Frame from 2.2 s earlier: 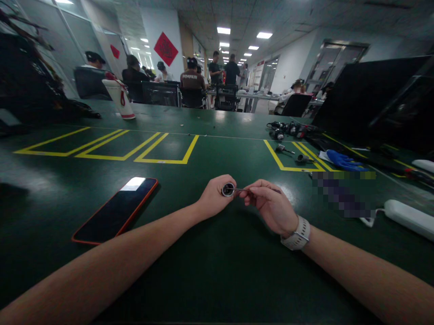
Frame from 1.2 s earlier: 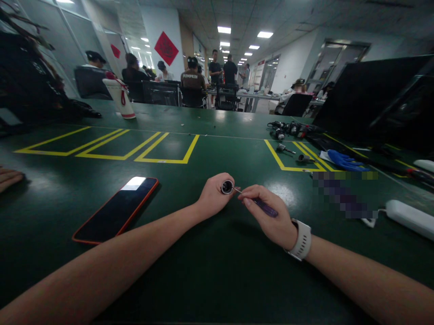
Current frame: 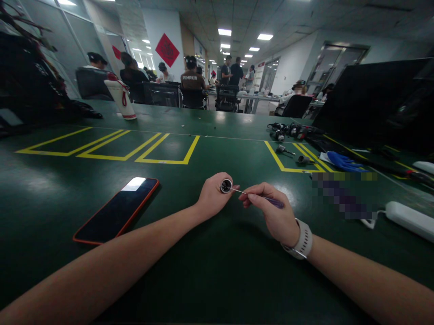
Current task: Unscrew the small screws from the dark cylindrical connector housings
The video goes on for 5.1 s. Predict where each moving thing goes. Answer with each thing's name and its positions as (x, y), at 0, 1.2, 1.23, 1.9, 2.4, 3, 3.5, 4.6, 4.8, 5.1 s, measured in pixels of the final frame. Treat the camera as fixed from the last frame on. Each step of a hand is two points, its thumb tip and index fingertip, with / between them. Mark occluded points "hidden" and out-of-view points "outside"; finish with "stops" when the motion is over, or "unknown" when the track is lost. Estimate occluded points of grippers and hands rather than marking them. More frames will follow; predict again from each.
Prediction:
right hand: (248, 197)/(245, 197) (256, 198)/(251, 203) (255, 199)/(251, 203) (247, 202)/(242, 202) (250, 191)/(248, 191) (249, 193)/(246, 193) (252, 191)/(250, 192) (249, 196)/(246, 196) (250, 192)/(249, 194) (253, 190)/(253, 191)

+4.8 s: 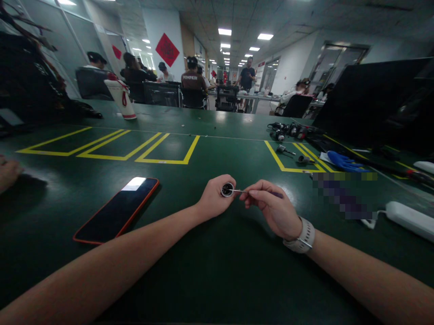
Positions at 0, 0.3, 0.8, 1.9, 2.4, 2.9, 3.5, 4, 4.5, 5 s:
purple-handled screwdriver: (260, 193) (261, 190) (263, 182) (260, 193) (305, 144) (307, 144) (309, 145) (301, 152) (278, 162) (265, 170)
dark cylindrical connector housing: (227, 190) (226, 188) (224, 187) (243, 190) (297, 146) (299, 149) (300, 151) (299, 151) (297, 151) (294, 152)
dark cylindrical connector housing: (303, 161) (303, 161) (303, 161) (303, 161) (303, 161) (303, 161) (303, 161) (301, 157) (265, 167) (227, 184)
left hand: (237, 192)/(234, 194) (239, 191)/(233, 193) (240, 190)/(233, 190) (237, 201)/(249, 177) (240, 195)/(246, 173) (242, 199)/(251, 179) (242, 200)/(253, 182) (242, 200)/(251, 182) (243, 195)/(247, 173) (234, 186)/(236, 180)
right hand: (250, 192)/(249, 194) (254, 190)/(254, 192) (268, 182)/(268, 184) (247, 199)/(252, 196) (291, 145)/(300, 142) unknown

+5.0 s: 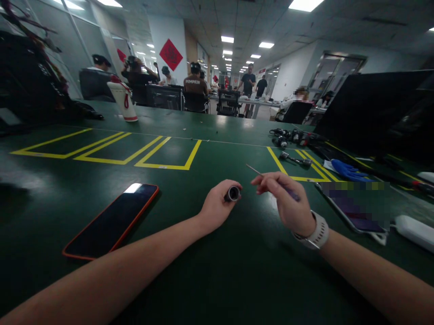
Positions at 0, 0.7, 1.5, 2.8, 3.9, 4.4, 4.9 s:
purple-handled screwdriver: (277, 183) (272, 204) (272, 205) (267, 203) (271, 204) (267, 201) (271, 204)
left hand: (240, 196)/(242, 190) (245, 202)/(239, 204) stops
right hand: (265, 183)/(261, 189) (259, 200)/(259, 209) (261, 201)/(259, 209) (265, 198)/(263, 202) (262, 199)/(261, 205) (263, 197)/(262, 201) (262, 200)/(260, 208)

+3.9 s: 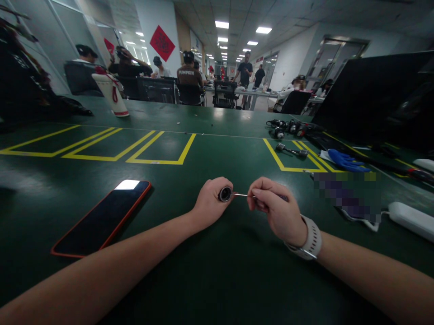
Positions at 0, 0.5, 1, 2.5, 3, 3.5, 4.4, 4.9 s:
left hand: (235, 194)/(230, 198) (235, 194)/(230, 197) (235, 194)/(231, 199) (241, 200)/(234, 201) (241, 198)/(232, 198) (241, 198)/(232, 199) (241, 204)/(235, 203) (242, 204)/(235, 204)

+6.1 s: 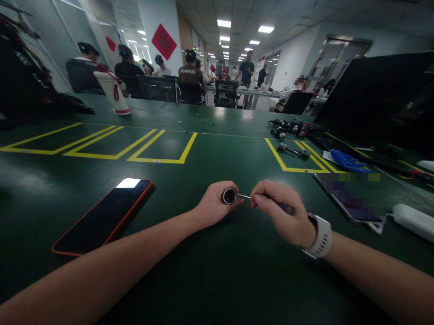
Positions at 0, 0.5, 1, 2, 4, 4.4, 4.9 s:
purple-handled screwdriver: (267, 202) (269, 201) (263, 188) (250, 197) hidden hidden (265, 177)
dark cylindrical connector housing: (229, 196) (230, 198) (225, 191) (236, 196) (289, 162) stops
dark cylindrical connector housing: (283, 147) (283, 147) (283, 147) (283, 147) (282, 147) (283, 142) (242, 169)
left hand: (245, 201)/(237, 201) (243, 201)/(236, 201) (244, 197)/(234, 195) (237, 206)/(248, 188) (240, 205)/(248, 191) (240, 205)/(248, 190) (241, 195)/(236, 168)
right hand: (257, 196)/(255, 209) (257, 196)/(258, 210) (264, 181)/(264, 187) (243, 204)/(243, 203) (281, 145)/(283, 141) (281, 145)/(283, 143) (250, 179)/(259, 180)

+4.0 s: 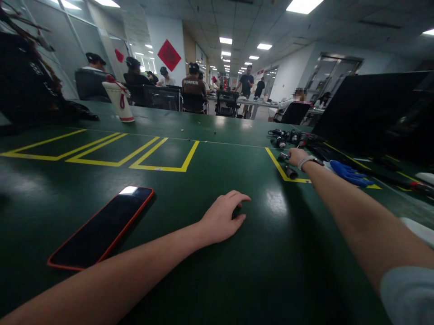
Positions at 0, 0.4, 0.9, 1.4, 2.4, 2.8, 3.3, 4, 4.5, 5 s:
purple-handled screwdriver: hidden hidden (269, 189) (259, 197) (253, 205) (264, 195) (312, 166) (282, 214) (263, 220) (286, 220)
dark cylindrical connector housing: (283, 157) (284, 152) (247, 180) (243, 204) (242, 205) (227, 196) (229, 191) (228, 191) (227, 189) (231, 191)
left hand: (244, 216)/(252, 201) (244, 216)/(252, 201) (246, 206)/(241, 179) (242, 209)/(252, 191) (235, 207)/(240, 205) (224, 200)/(232, 189) (232, 201)/(233, 183) (232, 200)/(232, 183) (231, 193)/(230, 180) (236, 193)/(234, 179)
right hand: (283, 155)/(284, 151) (283, 155)/(284, 153) (254, 190)/(264, 192) (251, 206)/(252, 207) (246, 214)/(247, 210) (252, 200)/(257, 198) (303, 170)/(302, 166) (290, 219)/(276, 217) (262, 230)/(249, 229) (276, 210)/(276, 229)

